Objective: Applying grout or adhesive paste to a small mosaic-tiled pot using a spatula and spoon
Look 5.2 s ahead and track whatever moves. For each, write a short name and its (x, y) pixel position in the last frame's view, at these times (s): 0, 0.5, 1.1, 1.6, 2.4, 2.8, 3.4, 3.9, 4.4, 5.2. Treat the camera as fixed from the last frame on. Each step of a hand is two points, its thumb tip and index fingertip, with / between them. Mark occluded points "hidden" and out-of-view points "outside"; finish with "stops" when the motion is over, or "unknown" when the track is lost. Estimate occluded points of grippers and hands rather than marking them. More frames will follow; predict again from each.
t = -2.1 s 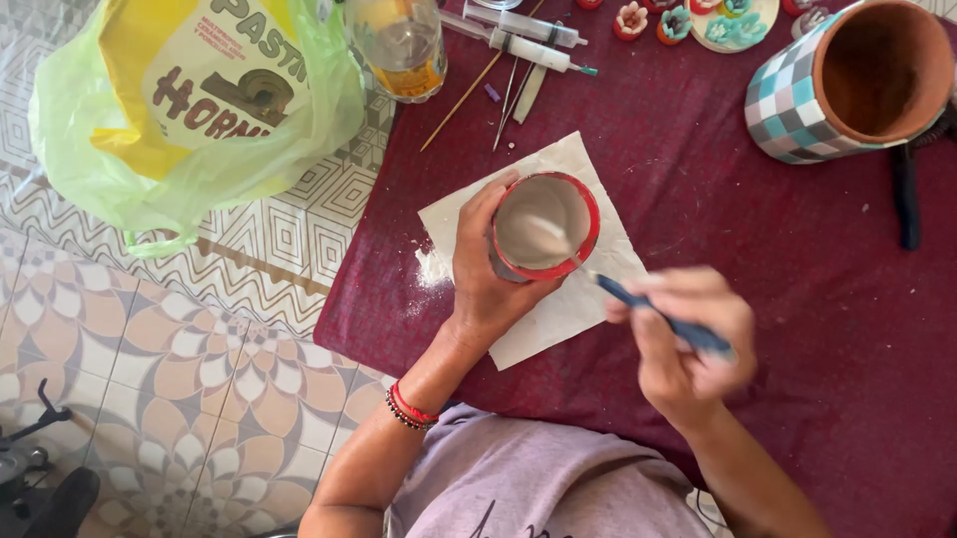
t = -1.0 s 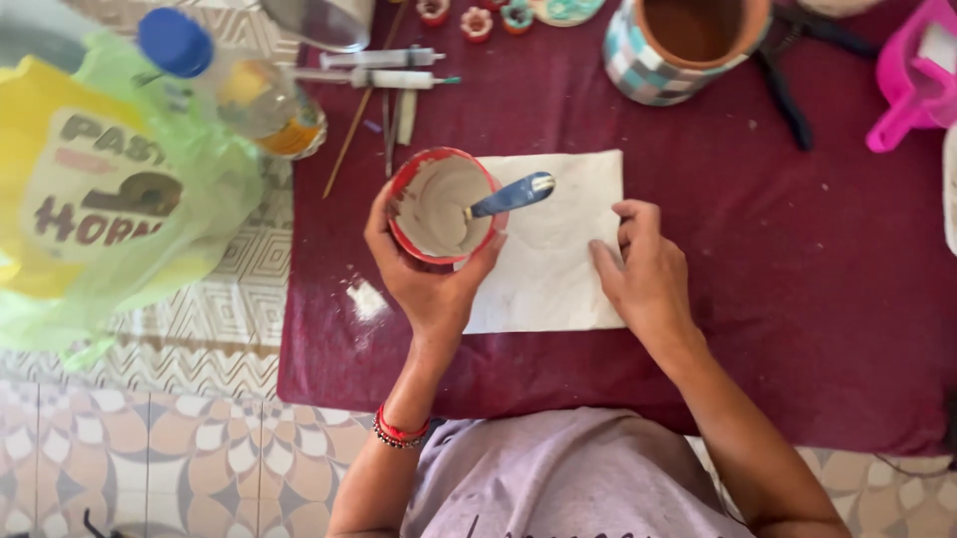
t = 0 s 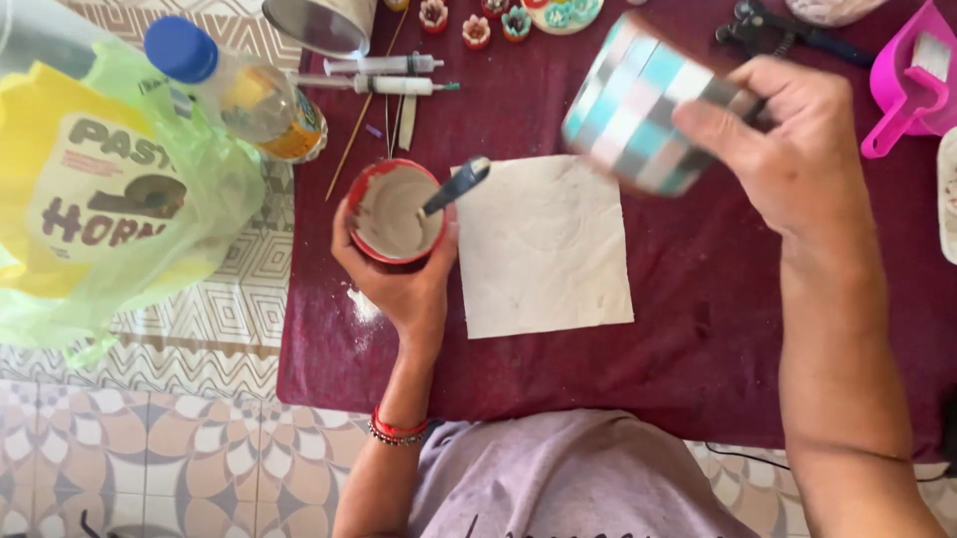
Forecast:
red cup of grout: (399, 215) (414, 227) (424, 227) (411, 251) (410, 260) (409, 260) (427, 251) stops
blue-handled spoon: (435, 202) (454, 218) (462, 219) (444, 277) (474, 278) (501, 276) (539, 245) (556, 243) (559, 240) (550, 238)
checkered mosaic-tiled pot: (655, 109) (556, 223) (545, 229) stops
left hand: (449, 216)/(343, 202) (469, 243)/(364, 209) (467, 246)/(360, 210) (461, 255)/(343, 244) (452, 257)/(382, 271) (459, 260)/(366, 267) (480, 268)/(358, 248) stops
right hand: (673, 107)/(694, 114) (553, 187)/(572, 197) (550, 188)/(560, 134) (466, 304)/(487, 251) (511, 280)/(512, 273) (557, 263)/(542, 263) (615, 233)/(591, 247) (645, 248)/(621, 257) (649, 246)/(631, 258) (631, 229)/(609, 242)

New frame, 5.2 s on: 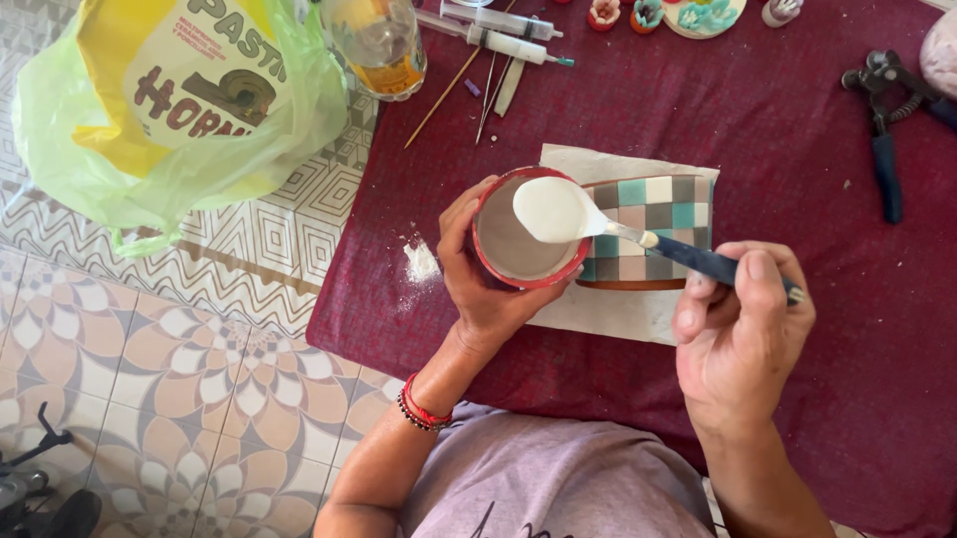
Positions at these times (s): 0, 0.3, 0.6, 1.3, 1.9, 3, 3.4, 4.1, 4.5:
red cup of grout: (529, 229) (509, 216) (505, 213) (510, 201) (522, 200) stops
blue-handled spoon: (658, 244) (663, 249) (673, 258) (782, 241) (775, 251) (769, 267) stops
left hand: (580, 258)/(474, 205) (559, 253)/(453, 193) (556, 248)/(447, 192) (551, 232)/(442, 178) (569, 299)/(509, 295) (622, 285)/(614, 265) (619, 285)/(610, 267) stops
right hand: (758, 255)/(723, 263) (758, 261)/(727, 272) (767, 270)/(736, 282) (898, 261)/(853, 261) (892, 272)/(838, 271) (836, 307)/(831, 300) stops

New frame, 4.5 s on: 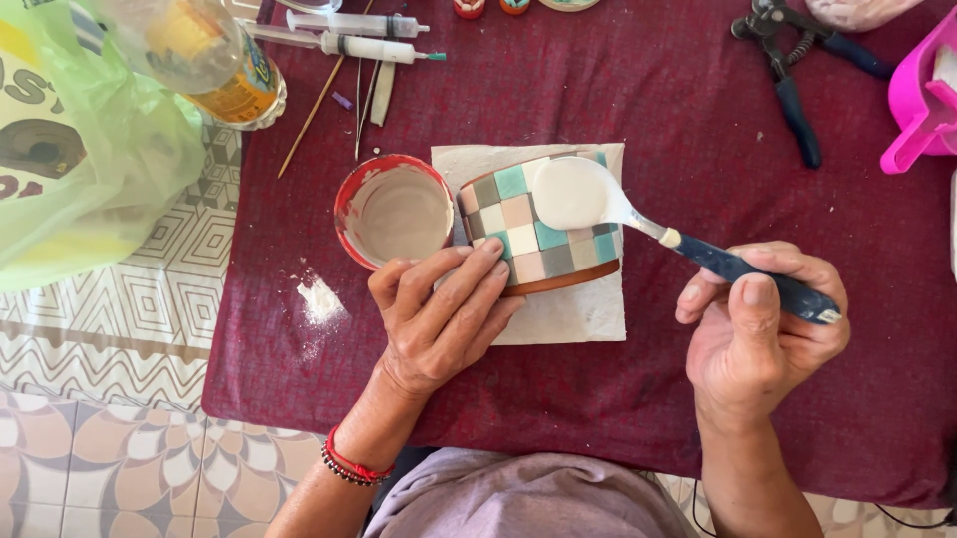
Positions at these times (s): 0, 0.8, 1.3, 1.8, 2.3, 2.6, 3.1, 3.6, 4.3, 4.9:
blue-handled spoon: (679, 242) (682, 241) (679, 244) (686, 235) (689, 234) (698, 236) (677, 268) (695, 236) (578, 254) (450, 260)
left hand: (518, 291)/(504, 274) (517, 291)/(505, 274) (518, 293)/(505, 273) (516, 293)/(505, 273) (518, 290)/(504, 273) (513, 290)/(510, 270) (510, 282)/(520, 271) (505, 280)/(517, 269) (495, 307)/(509, 278) (505, 314)/(515, 293)
right hand: (752, 278)/(755, 267) (758, 275)/(760, 267) (755, 283)/(763, 272) (758, 272)/(759, 262) (768, 267)/(761, 260) (778, 269)/(771, 262) (756, 318)/(760, 303) (788, 253)/(770, 264) (630, 282)/(646, 275) (521, 297)/(549, 258)

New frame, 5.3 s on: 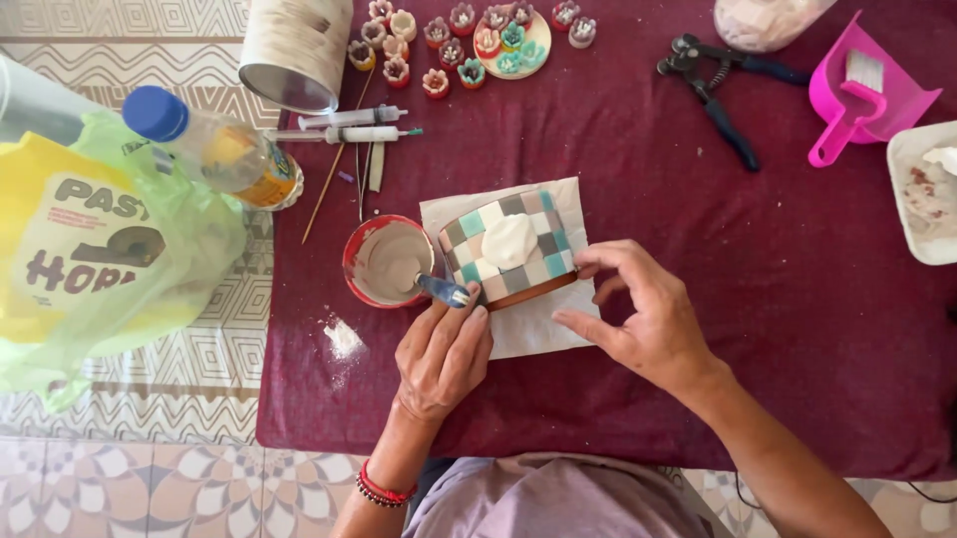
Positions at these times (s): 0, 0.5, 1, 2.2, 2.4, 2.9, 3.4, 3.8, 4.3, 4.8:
checkered mosaic-tiled pot: (508, 250) (522, 268) (522, 268) (522, 268) (522, 268) (522, 268) (510, 273) stops
blue plastic card spatula: hidden hidden outside (696, 10) (661, 73) (648, 190) (547, 247) (529, 253) (522, 274) (522, 256)
left hand: (487, 317)/(489, 310) (509, 353)/(524, 325) outside (656, 49)/(643, 57) (619, 75)/(615, 56) (544, 495)/(542, 491) (497, 342)/(515, 333) (482, 343)/(497, 327) stops
right hand: (562, 308)/(580, 256) (627, 199)/(642, 192) (692, 21)/(679, 5) (688, 36)/outside (653, 85)/outside (624, 186)/(637, 186) (564, 250)/(567, 242) (551, 259)/(549, 253) (544, 290)/(541, 280) (542, 269)/(543, 259)

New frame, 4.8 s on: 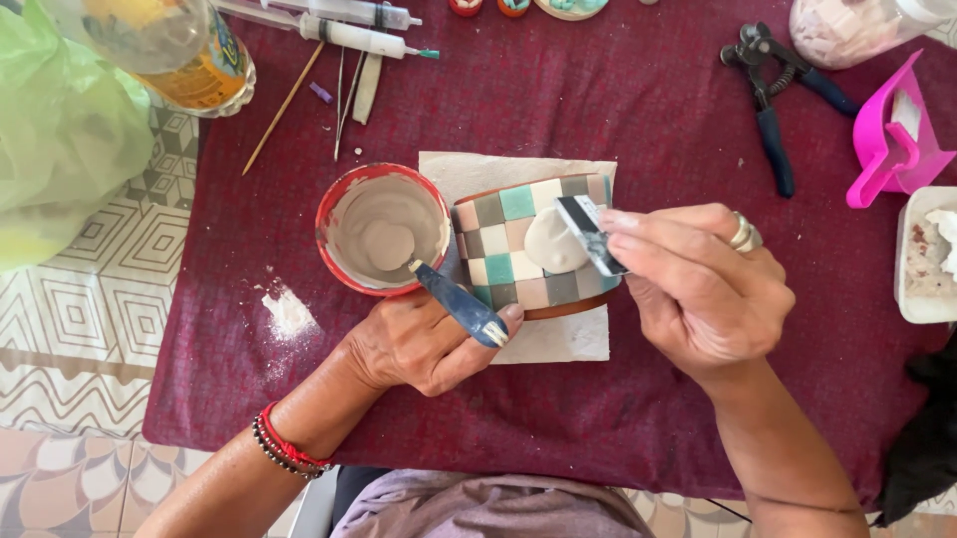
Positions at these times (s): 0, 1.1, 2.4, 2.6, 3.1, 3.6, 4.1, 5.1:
blue plastic card spatula: (591, 236) (594, 258) (628, 184) (629, 182) (608, 173) (628, 169) (620, 167) (602, 177)
right hand: (619, 260)/(618, 246) (623, 277)/(616, 262) (653, 178)/(667, 170) (662, 175)/(694, 126) (634, 164)/(664, 145) (661, 158)/(694, 136) (649, 160)/(674, 131) (628, 167)/(651, 134)

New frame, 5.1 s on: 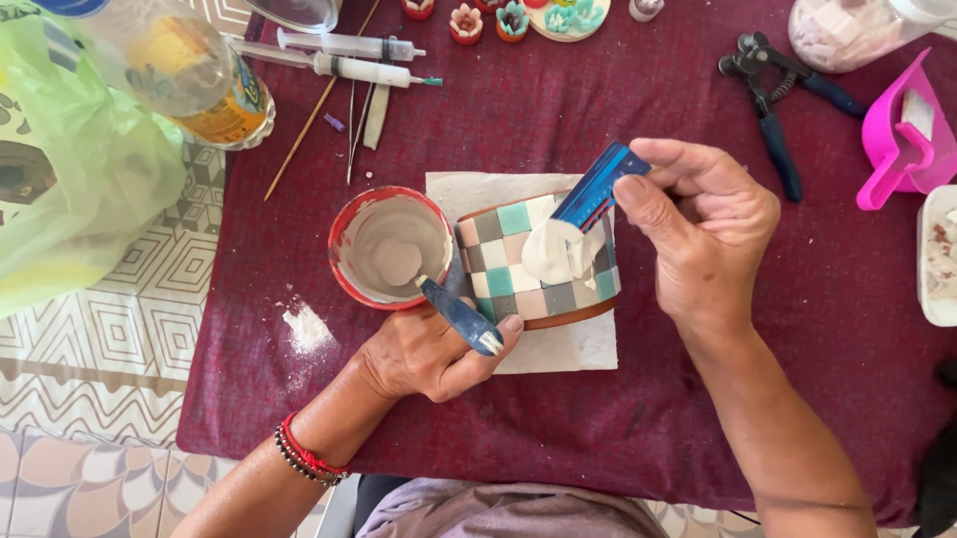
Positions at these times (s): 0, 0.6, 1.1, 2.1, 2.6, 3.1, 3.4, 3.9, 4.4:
blue plastic card spatula: (597, 190) (605, 172) (615, 176) (638, 181) (613, 173) (611, 175) (654, 170) (638, 220) (593, 248)
right hand: (620, 179)/(642, 147) (630, 164)/(654, 143) (642, 162)/(663, 151) (672, 166)/(679, 129) (640, 161)/(645, 130) (638, 159)/(647, 126) (690, 171)/(706, 147) (642, 232)/(667, 226) (599, 296)/(611, 280)

